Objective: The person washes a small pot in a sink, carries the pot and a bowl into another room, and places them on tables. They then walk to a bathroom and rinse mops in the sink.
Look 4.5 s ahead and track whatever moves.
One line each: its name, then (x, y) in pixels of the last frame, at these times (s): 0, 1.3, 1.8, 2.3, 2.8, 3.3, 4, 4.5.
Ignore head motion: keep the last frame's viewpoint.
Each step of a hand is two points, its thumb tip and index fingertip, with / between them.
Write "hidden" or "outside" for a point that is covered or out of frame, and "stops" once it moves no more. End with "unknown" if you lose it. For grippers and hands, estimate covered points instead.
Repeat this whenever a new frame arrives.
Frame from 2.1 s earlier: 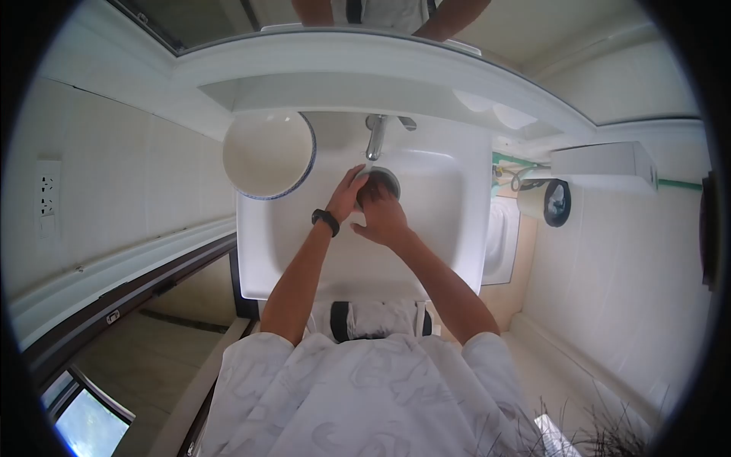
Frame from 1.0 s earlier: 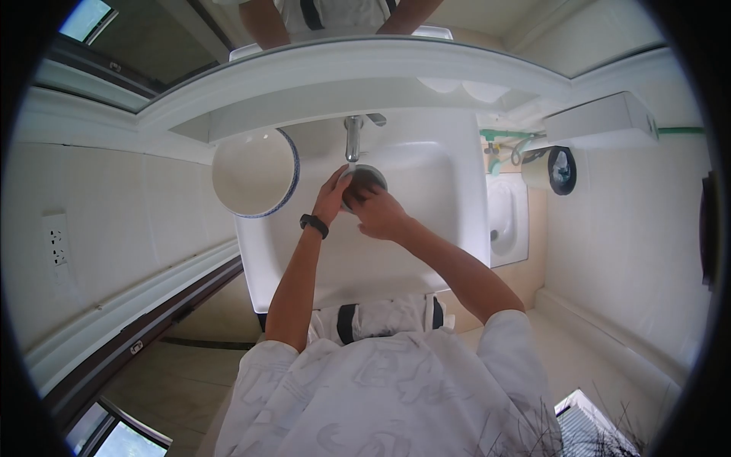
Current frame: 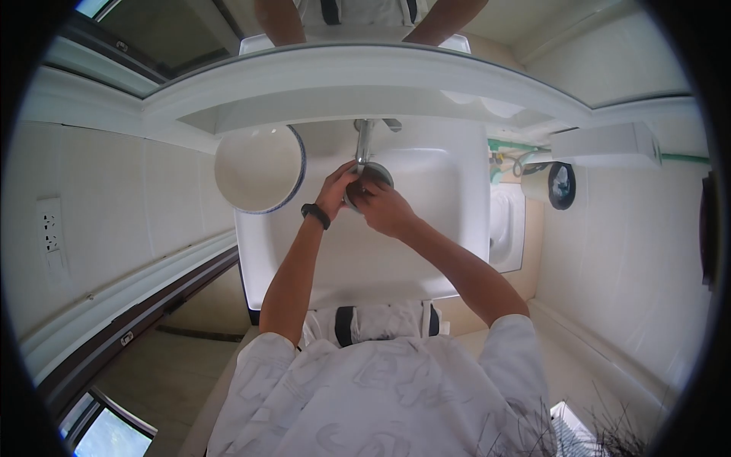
small gray-green ceramic pot: (369, 184) (356, 184) (348, 197) (350, 200) (362, 209) (367, 211) stops
left hand: (353, 175)/(358, 163) (338, 179)/(339, 165) (331, 190)/(337, 179) (332, 191)/(338, 183) (345, 201)/(346, 187) (351, 201)/(352, 189) (353, 204)/(352, 186) (351, 202)/(354, 182)
right hand: (364, 210)/(357, 198) (393, 181)/(387, 152) (392, 165)/(407, 132) (392, 185)/(386, 158) (349, 240)/(348, 219) (358, 235)/(357, 211) (373, 235)/(369, 216) (366, 238)/(363, 210)

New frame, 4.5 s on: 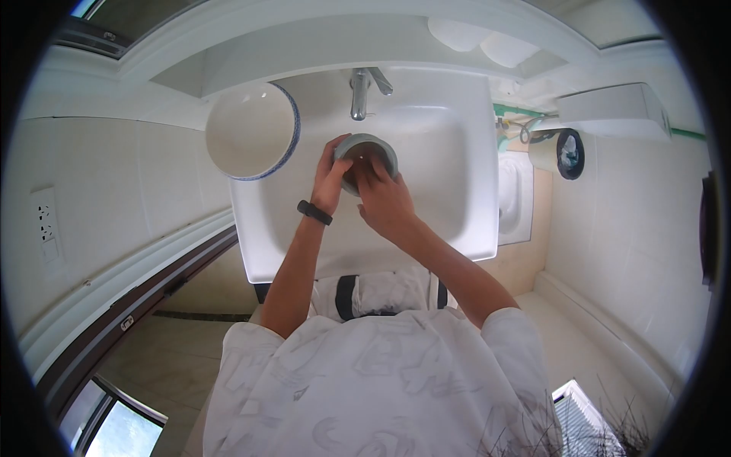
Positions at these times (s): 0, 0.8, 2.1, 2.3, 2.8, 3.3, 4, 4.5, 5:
small gray-green ceramic pot: (365, 163) (363, 161) (360, 161) (360, 163) (363, 165) (359, 168) (360, 170) (355, 169) (357, 180)
left hand: (345, 159)/(348, 139) (345, 159)/(346, 136) (347, 163)/(337, 135) (348, 164)/(337, 138) (353, 170)/(341, 136) (349, 178)/(331, 143) (345, 176)/(338, 139) (339, 177)/(330, 140) (338, 167)/(347, 144)
right hand: (364, 199)/(359, 168) (360, 199)/(364, 166) (355, 199)/(356, 160) (349, 208)/(352, 178) (367, 195)/(366, 168) (353, 210)/(358, 169) (364, 207)/(358, 175) (350, 216)/(343, 180) (369, 216)/(364, 202)

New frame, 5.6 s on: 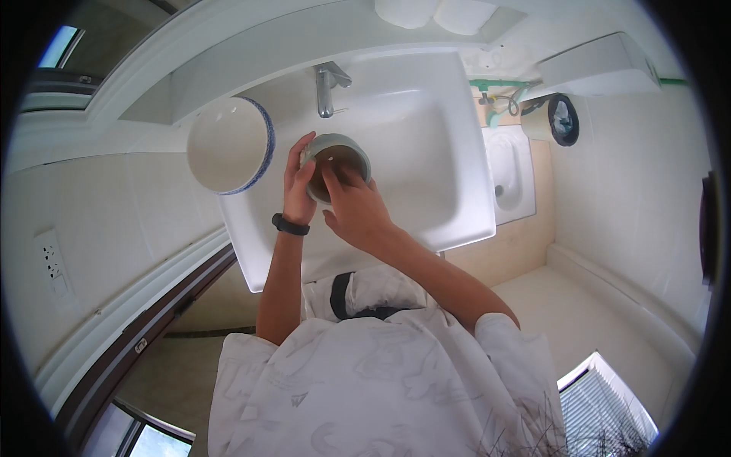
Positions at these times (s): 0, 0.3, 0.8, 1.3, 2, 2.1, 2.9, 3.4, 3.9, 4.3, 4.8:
small gray-green ceramic pot: (336, 167) (337, 164) (333, 139) (335, 140) (341, 146) (340, 144) (332, 149) (329, 151) (331, 161) (326, 165) (340, 169)
chrome faucet lever: (339, 75) (339, 75) (338, 75) (335, 71) (335, 71) (335, 71) (331, 65) (334, 66) (311, 83) stops
left hand: (308, 161)/(310, 134) (310, 159)/(313, 134) (313, 130)/(311, 115) (322, 147)/(309, 122) (327, 152)/(318, 126) (326, 149)/(317, 124) (316, 147)/(316, 128) (310, 144)/(318, 135) (310, 151)/(324, 147) (296, 156)/(306, 145) (312, 158)/(320, 144)
right hand: (328, 215)/(327, 168) (336, 211)/(328, 173) (336, 71)/(332, 93) (353, 175)/(347, 151) (345, 184)/(343, 162) (331, 185)/(329, 159) (330, 99)/(325, 70) (340, 112)/(330, 75) (336, 128)/(318, 96) (321, 217)/(316, 183) (314, 214)/(328, 166)

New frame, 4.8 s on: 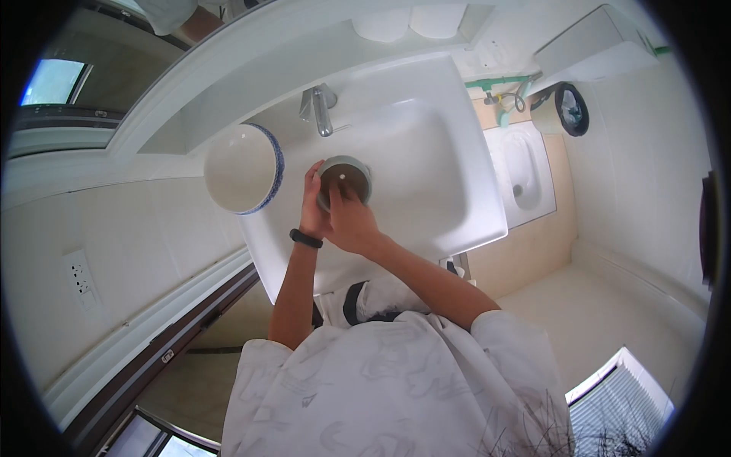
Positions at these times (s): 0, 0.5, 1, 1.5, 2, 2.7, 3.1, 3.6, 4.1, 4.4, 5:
small gray-green ceramic pot: (344, 184) (342, 186) (343, 184) (343, 188) (346, 185) (353, 176) (359, 179) (348, 194) (346, 195) (348, 195) (349, 189)
left hand: (316, 176)/(324, 162) (312, 178)/(325, 166) (311, 177)/(330, 166) (313, 185)/(328, 170) (319, 189)/(328, 165) (344, 190)/(325, 148) (348, 190)/(330, 144) (343, 214)/(324, 163) (338, 218)/(318, 173) (345, 214)/(325, 172) (338, 210)/(319, 161)
right hand: (323, 228)/(333, 182) (340, 223)/(341, 187) (329, 215)/(329, 182) (331, 220)/(339, 187) (346, 222)/(340, 198) (362, 211)/(358, 193) (347, 216)/(340, 200) (375, 226)/(371, 215) (363, 230)/(359, 196) (353, 247)/(346, 206) (357, 238)/(346, 195)

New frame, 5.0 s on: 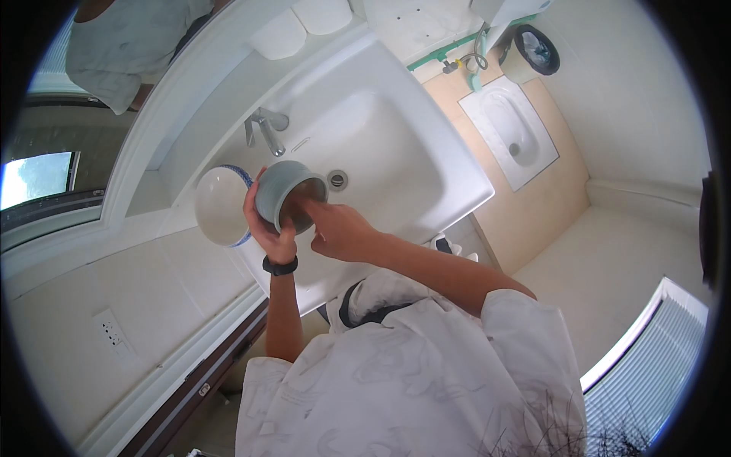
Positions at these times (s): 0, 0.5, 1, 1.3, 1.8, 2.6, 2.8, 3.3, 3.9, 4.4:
small gray-green ceramic pot: (291, 197) (295, 200) (284, 197) (282, 201) (268, 207) (286, 198) (287, 199) (286, 195) (290, 193) (292, 195)
left hand: (289, 218)/(256, 180) (293, 222)/(261, 187) (286, 217)/(247, 184) (285, 220)/(246, 192) (272, 225)/(230, 199) (282, 213)/(255, 175) (282, 213)/(255, 177) (278, 207)/(254, 177) stops
right hand: (323, 239)/(299, 203) (317, 237)/(303, 211) (328, 246)/(304, 213) (332, 252)/(309, 213) (333, 249)/(310, 206) (314, 246)/(299, 211) (315, 222)/(304, 193) (298, 251)/(288, 199) (298, 242)/(291, 182) (310, 235)/(297, 180)

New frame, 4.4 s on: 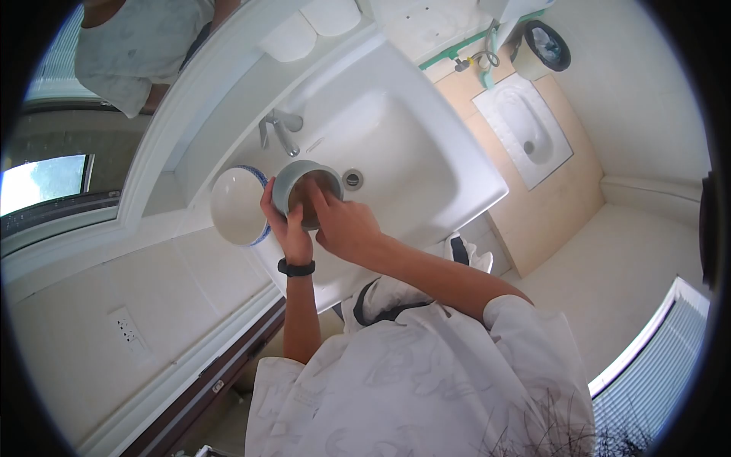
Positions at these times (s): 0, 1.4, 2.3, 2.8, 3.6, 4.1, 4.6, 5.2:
left hand: (295, 206)/(272, 181) (304, 213)/(254, 187) (299, 223)/(250, 198) (301, 224)/(253, 199) (305, 219)/(263, 193) (289, 220)/(271, 185) (294, 212)/(276, 172) (285, 209)/(301, 192)
right hand: (325, 234)/(311, 179) (333, 241)/(317, 205) (334, 249)/(311, 225) (336, 253)/(312, 223) (323, 264)/(308, 213) (335, 252)/(316, 229) (330, 250)/(305, 211) (333, 179)/(338, 164)

